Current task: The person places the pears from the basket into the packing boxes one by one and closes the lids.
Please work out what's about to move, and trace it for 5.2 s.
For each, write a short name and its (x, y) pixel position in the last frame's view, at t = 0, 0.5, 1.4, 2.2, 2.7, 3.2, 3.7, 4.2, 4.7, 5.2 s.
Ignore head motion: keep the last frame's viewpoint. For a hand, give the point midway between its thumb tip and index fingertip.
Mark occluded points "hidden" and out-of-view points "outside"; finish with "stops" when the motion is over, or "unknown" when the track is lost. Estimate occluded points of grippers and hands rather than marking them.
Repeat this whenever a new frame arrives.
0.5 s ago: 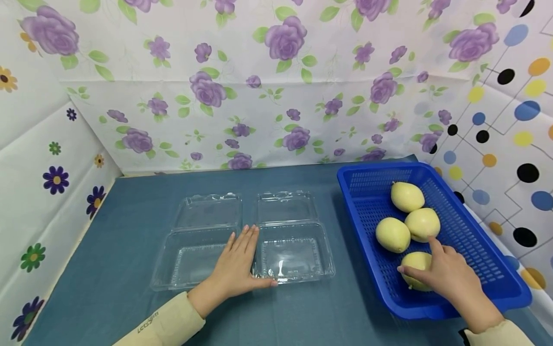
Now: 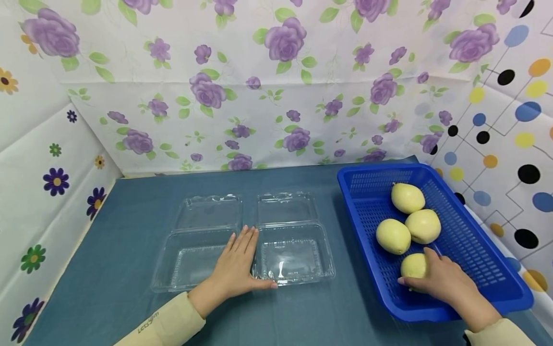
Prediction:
yellow pear: (417, 271) (417, 271) (420, 267) (410, 255) (398, 246) (380, 242) (361, 239) (340, 238) (324, 240) (310, 237)
right hand: (407, 260) (408, 268) (412, 264) (405, 257) (394, 247) (380, 240) (361, 236) (341, 236) (326, 237) (312, 233)

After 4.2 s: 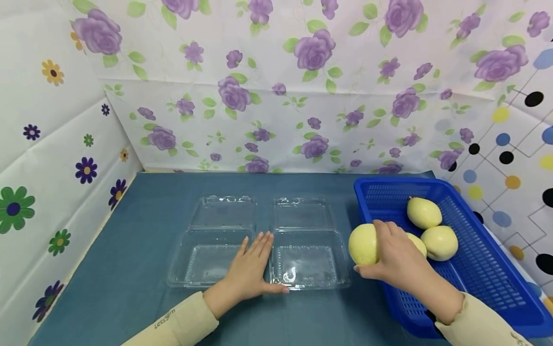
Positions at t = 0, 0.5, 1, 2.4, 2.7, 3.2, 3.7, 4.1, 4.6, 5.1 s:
yellow pear: (365, 245) (350, 247) (336, 242) (300, 252) (299, 253) (295, 255) stops
right hand: (359, 244) (343, 244) (330, 239) (293, 252) (292, 252) (288, 255) (286, 257) (285, 255) (289, 248) (303, 238)

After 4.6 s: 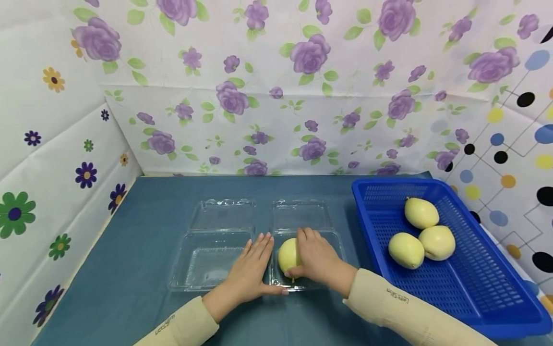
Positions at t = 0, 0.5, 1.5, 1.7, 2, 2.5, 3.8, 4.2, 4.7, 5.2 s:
right hand: (288, 249) (302, 239) (346, 214) (357, 215) (369, 219) (382, 222) (391, 239) (392, 244) (392, 248) (390, 243)

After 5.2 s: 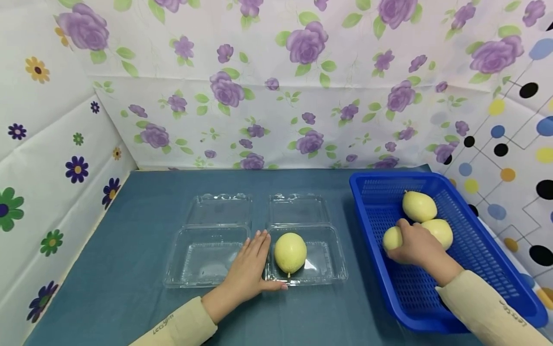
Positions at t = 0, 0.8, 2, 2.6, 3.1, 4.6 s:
yellow pear: (398, 242) (389, 230) (338, 226) (324, 227) (320, 233) (319, 251)
right hand: (387, 237) (380, 226) (331, 223) (317, 225) (311, 230) (310, 247)

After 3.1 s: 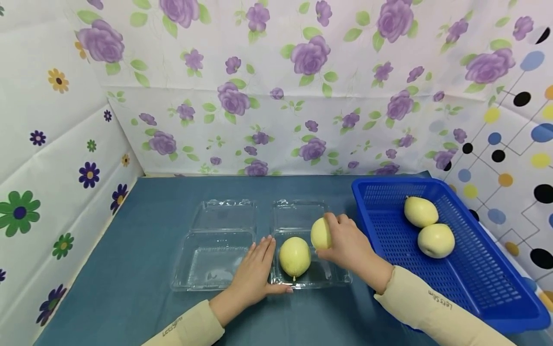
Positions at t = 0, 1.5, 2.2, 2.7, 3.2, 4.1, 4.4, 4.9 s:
yellow pear: (325, 235) (324, 254) stops
right hand: (316, 232) (315, 250) (313, 255) (311, 254) (314, 244) (325, 206) (327, 202) (332, 202)

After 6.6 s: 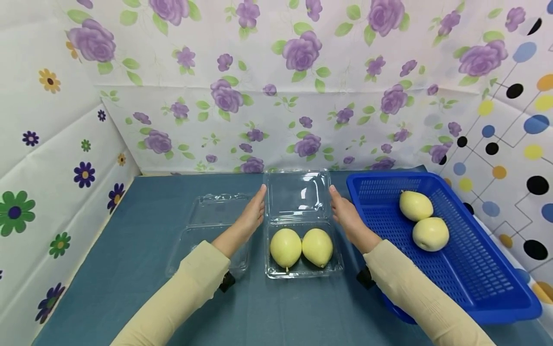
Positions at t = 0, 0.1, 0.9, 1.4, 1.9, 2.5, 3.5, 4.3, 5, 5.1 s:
clear plastic clamshell box: (301, 233) (301, 233) (302, 236) (302, 239) (304, 241) (303, 244) stops
left hand: (261, 187) (261, 187) (257, 194) (260, 199) (258, 204) (263, 212) (263, 242) (270, 264) (270, 269) (272, 270)
right hand: (328, 190) (330, 189) (333, 200) (337, 203) (339, 201) (345, 214) (342, 236) (336, 253) (333, 261) (332, 263)

